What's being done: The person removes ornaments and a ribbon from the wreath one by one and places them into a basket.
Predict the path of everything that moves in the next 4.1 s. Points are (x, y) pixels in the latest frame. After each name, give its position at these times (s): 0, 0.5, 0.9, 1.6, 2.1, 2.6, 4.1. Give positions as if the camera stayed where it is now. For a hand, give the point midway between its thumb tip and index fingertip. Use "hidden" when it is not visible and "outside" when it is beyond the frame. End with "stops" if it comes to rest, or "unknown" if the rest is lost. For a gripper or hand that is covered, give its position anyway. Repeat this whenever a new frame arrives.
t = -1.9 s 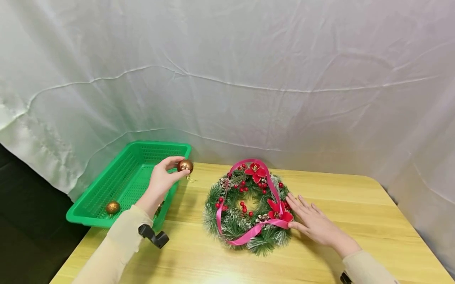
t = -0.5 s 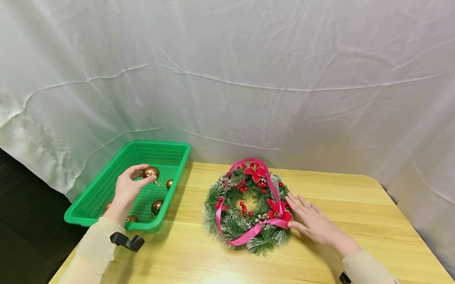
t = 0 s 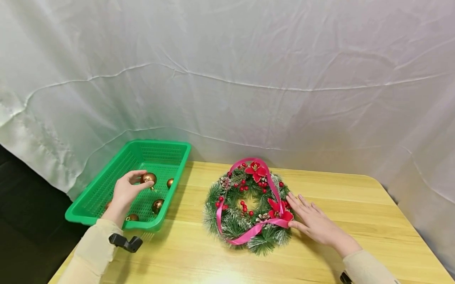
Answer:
large shiny bronze ball ornament: (149, 180) (145, 188) (146, 190) (134, 201) stops
pink satin ribbon: (220, 213) (220, 213) (220, 213) (220, 213) (220, 213) (221, 214) (217, 178)
left hand: (151, 176) (149, 184) (149, 180) (203, 193) (223, 219) (225, 219) (218, 184)

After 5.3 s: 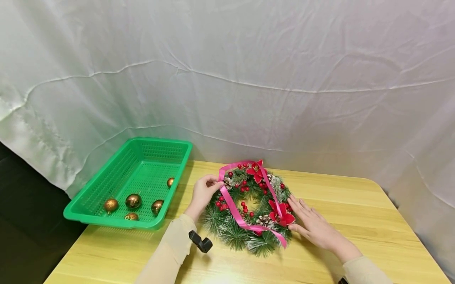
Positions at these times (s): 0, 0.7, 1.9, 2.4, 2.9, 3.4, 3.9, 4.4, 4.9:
pink satin ribbon: (223, 181) (223, 183) (227, 191) (226, 189) (224, 183) (224, 183) (219, 175) (204, 156) (173, 145)
left hand: (223, 182) (221, 182) (228, 188) (228, 185) (223, 180) (223, 179) (217, 165) (202, 146) (172, 131)

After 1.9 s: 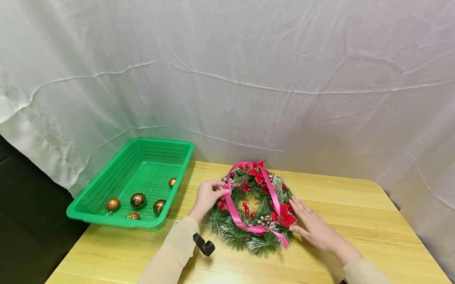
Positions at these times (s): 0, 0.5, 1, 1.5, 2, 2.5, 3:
pink satin ribbon: (228, 191) (228, 189) (225, 183) (225, 184) (221, 175) (206, 156) (175, 145)
left hand: (230, 188) (229, 186) (225, 180) (225, 179) (219, 166) (204, 146) (175, 131)

